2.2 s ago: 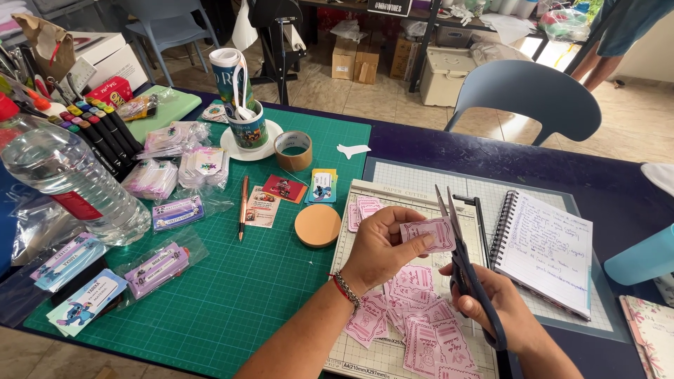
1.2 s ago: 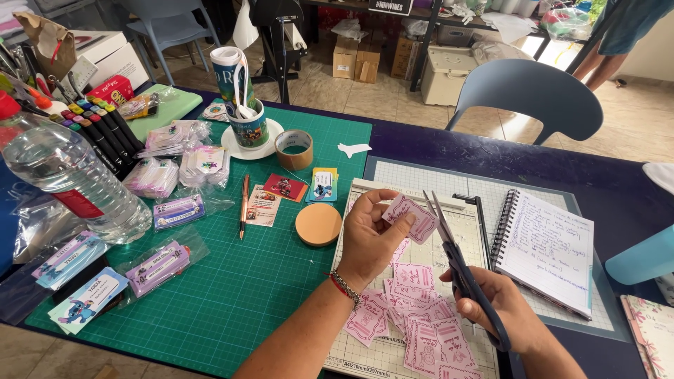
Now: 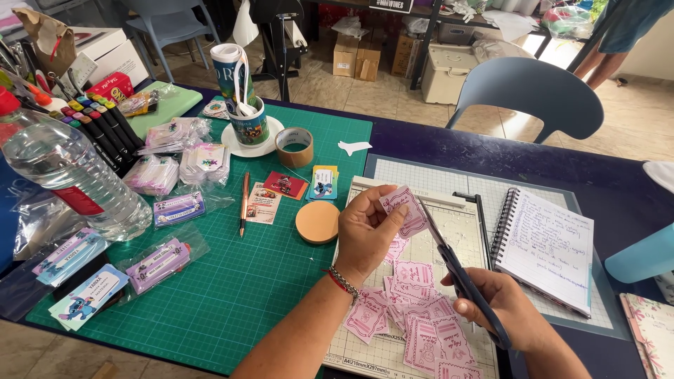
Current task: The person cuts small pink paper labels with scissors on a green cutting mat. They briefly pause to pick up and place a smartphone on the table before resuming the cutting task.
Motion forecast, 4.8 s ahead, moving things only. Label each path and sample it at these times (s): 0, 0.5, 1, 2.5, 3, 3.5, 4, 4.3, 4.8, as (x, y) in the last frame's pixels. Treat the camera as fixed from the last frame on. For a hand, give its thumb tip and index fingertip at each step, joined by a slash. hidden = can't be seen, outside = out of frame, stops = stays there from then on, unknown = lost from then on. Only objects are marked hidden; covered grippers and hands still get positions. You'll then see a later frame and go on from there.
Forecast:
small pink paper label: (404, 212) (413, 219) (415, 223) (418, 224) (430, 239) (430, 240) (431, 240) (428, 238) (420, 231)
left hand: (405, 209)/(398, 190) (414, 218)/(409, 197) (416, 219)/(409, 202) (419, 222)/(413, 202) (431, 236)/(423, 218) (430, 238)/(422, 220) (430, 237)/(423, 220) (429, 235)/(424, 217) (421, 226)/(417, 204)

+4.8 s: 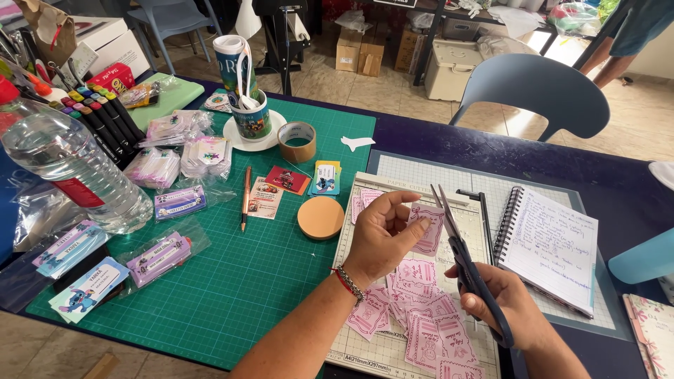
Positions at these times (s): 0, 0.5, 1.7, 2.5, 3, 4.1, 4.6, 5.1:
small pink paper label: (424, 228) (427, 232) (427, 230) (415, 219) (413, 218) (419, 227) stops
left hand: (425, 224)/(422, 201) (430, 229)/(425, 210) (428, 226)/(423, 203) (421, 217)/(416, 201) (420, 215)/(417, 201) (427, 224)/(424, 211) (427, 224)/(424, 211) (430, 228)/(429, 216)

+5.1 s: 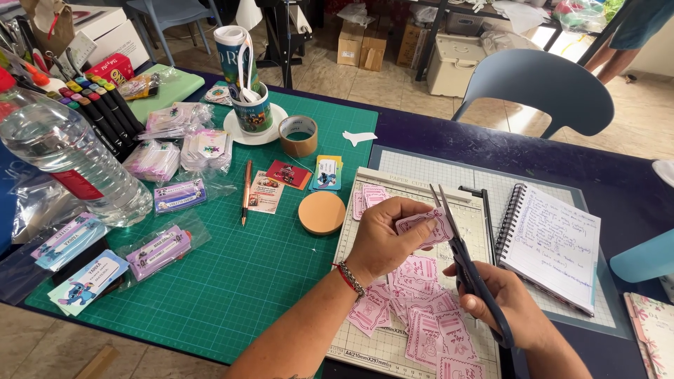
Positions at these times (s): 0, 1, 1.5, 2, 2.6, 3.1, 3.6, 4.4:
dark-handled scissors: (463, 259) (465, 258) (466, 258) (465, 258) (463, 259) (460, 260) (459, 261) (482, 245)
small pink paper label: (424, 227) (428, 232) (423, 225) (420, 222) (413, 213) (410, 206) (408, 205) (365, 203)
left hand: (433, 225)/(432, 213) (436, 229)/(436, 216) (432, 222)/(428, 204) (429, 217)/(423, 200) (422, 211)/(411, 187) (419, 208)/(404, 180) (416, 206)/(407, 180) (369, 201)/(365, 184)
right hand: (463, 299)/(445, 279) (464, 298)/(446, 278) (464, 297)/(447, 279) (463, 297)/(448, 278) (462, 297)/(448, 283) (459, 298)/(447, 285) (457, 298)/(448, 288) (469, 267)/(460, 261)

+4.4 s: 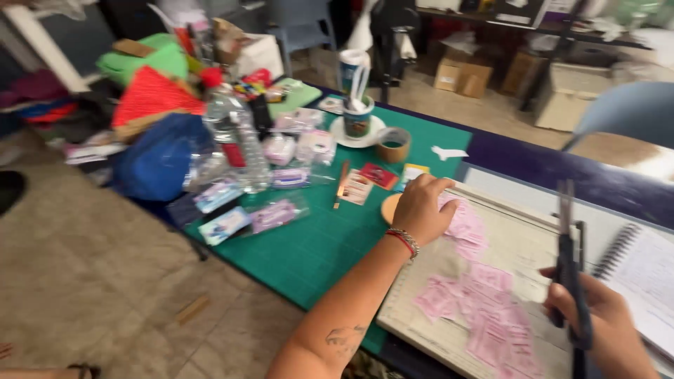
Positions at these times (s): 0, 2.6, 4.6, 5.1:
stack of blue Stitch name cards: (224, 225) (286, 239) stops
clear bag of blue and purple labels: (216, 196) (216, 196) (202, 201) (265, 212)
left hand: (453, 203)/(452, 187) (290, 255)/(281, 221) (208, 215)/(202, 207) (287, 222)/(273, 215)

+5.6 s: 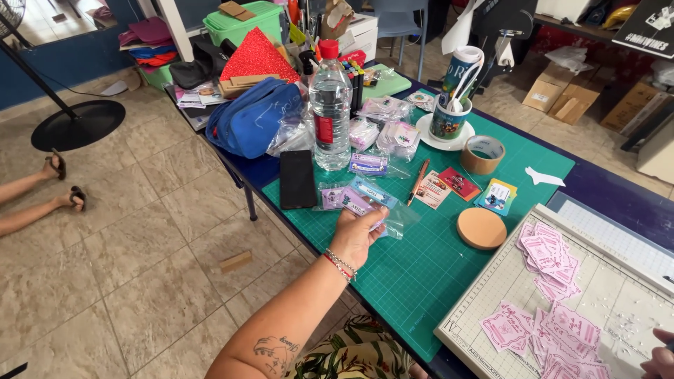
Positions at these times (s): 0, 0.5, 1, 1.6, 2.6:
clear bag of blue and purple labels: (369, 202) (376, 191) (383, 182) (396, 190) (394, 193)
left hand: (387, 211)/(372, 212) (384, 186)/(380, 185) (385, 184)/(377, 177) (395, 191)/(381, 159) (301, 184)/(278, 158)
right hand: (660, 343)/(654, 329) (651, 346)/(647, 333) stops

